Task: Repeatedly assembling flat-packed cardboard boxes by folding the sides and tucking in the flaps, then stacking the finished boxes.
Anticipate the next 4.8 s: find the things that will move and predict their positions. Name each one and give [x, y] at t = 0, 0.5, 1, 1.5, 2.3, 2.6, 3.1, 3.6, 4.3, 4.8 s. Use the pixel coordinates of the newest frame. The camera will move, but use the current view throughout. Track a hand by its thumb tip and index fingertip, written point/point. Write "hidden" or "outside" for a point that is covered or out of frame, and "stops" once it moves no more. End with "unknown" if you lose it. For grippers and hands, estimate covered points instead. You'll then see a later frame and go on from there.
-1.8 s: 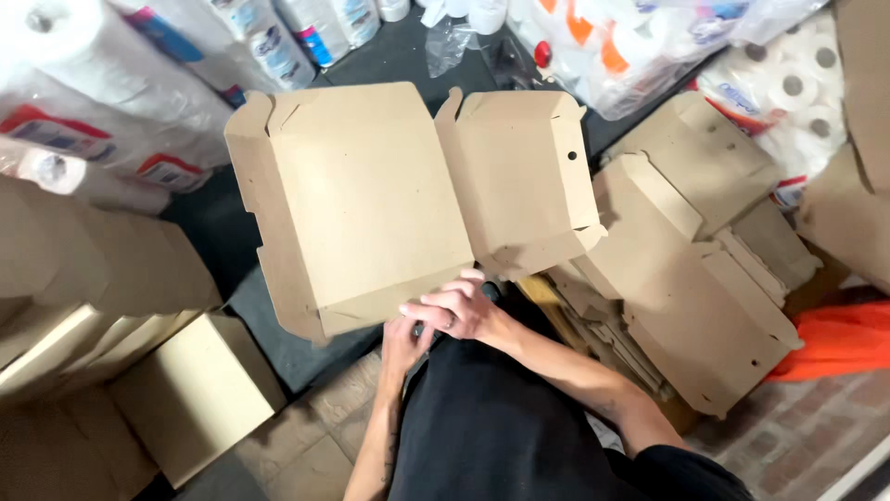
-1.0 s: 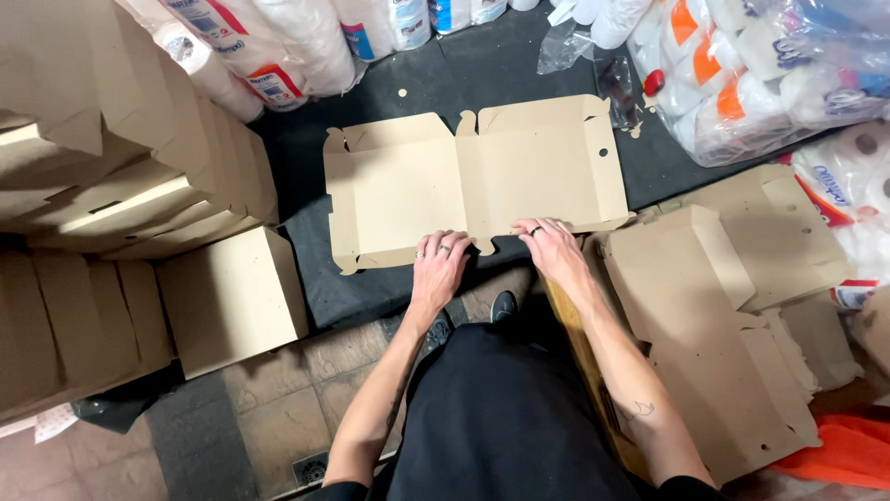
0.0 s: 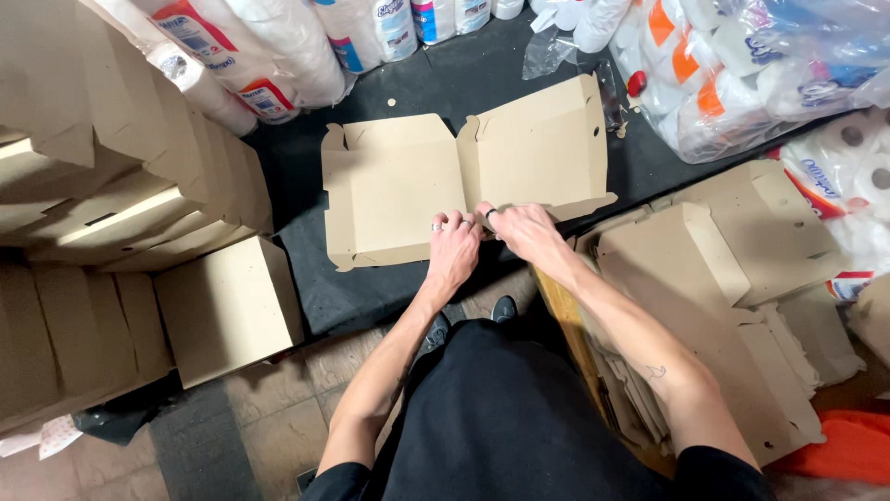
brown cardboard box: [466, 178] [488, 161] [494, 156] [495, 155] [495, 155] [503, 159] [517, 197] [446, 160] [450, 163] [443, 161]
left hand: [482, 234]/[475, 234] [456, 274]/[438, 242] [397, 253]/[398, 249] [423, 238]/[419, 237] [422, 239]/[414, 238] [395, 217]/[398, 213] [444, 211]/[458, 208] [469, 243]/[457, 225] [478, 223]/[468, 221] [469, 247]/[465, 216]
right hand: [495, 239]/[497, 227] [516, 213]/[511, 218] [441, 232]/[450, 234] [443, 231]/[446, 229] [443, 232]/[447, 230] [454, 256]/[463, 257] [528, 309]/[519, 309] [515, 272]/[521, 250] [543, 243]/[539, 234] [534, 242]/[531, 221]

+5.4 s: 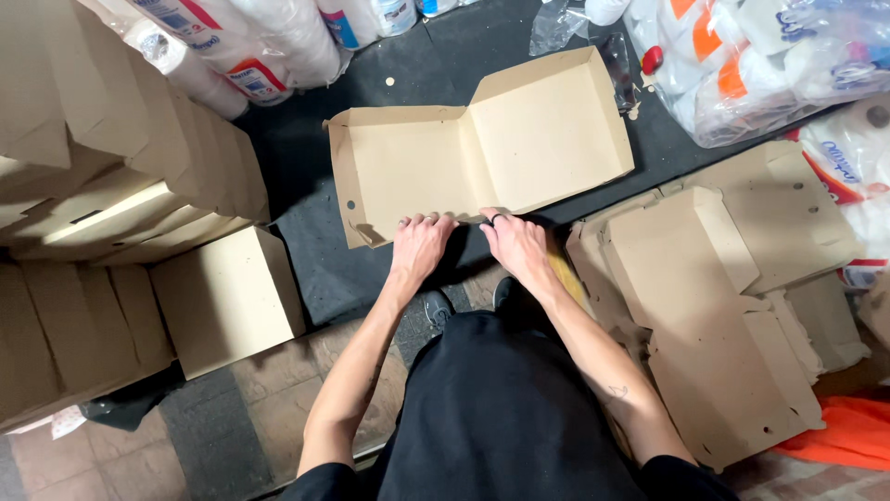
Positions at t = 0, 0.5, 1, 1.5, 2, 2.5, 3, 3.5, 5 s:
brown cardboard box: [476, 156] [475, 154] [473, 154] [465, 137] [459, 133] [459, 136] [454, 134] [452, 132] [457, 193]
left hand: [454, 225]/[446, 228] [447, 213]/[441, 227] [450, 220]/[449, 226] [396, 267]/[407, 249] [483, 267]/[493, 260] [487, 234]/[481, 243] [445, 247]/[458, 241] [386, 247]/[391, 244] [365, 236]/[397, 243]
right hand: [485, 228]/[483, 216] [495, 224]/[499, 218] [476, 224]/[484, 231] [490, 206]/[495, 208] [490, 267]/[485, 247] [517, 258]/[515, 251] [489, 251]/[486, 239] [493, 252]/[488, 242] [536, 198]/[541, 200]

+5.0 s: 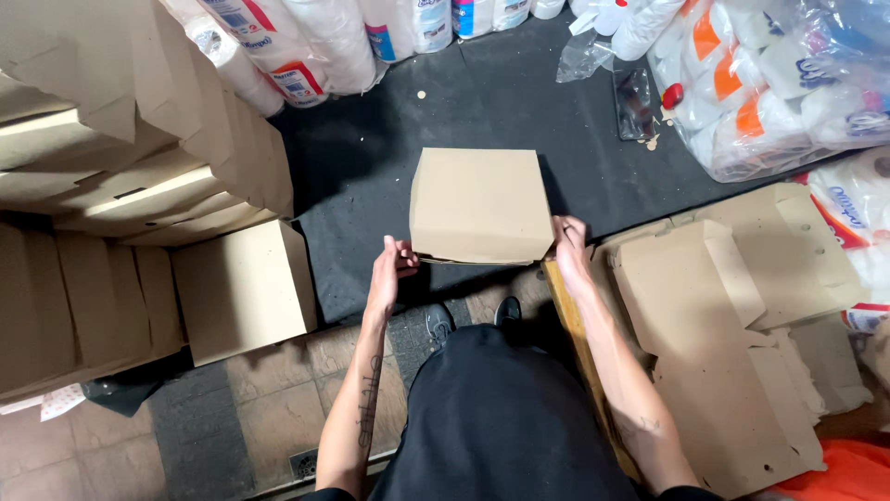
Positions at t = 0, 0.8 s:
brown cardboard box: [480, 205] [454, 214]
left hand: [388, 239]/[417, 248] [397, 262]/[391, 255]
right hand: [555, 216]/[559, 218] [493, 269]/[508, 246]

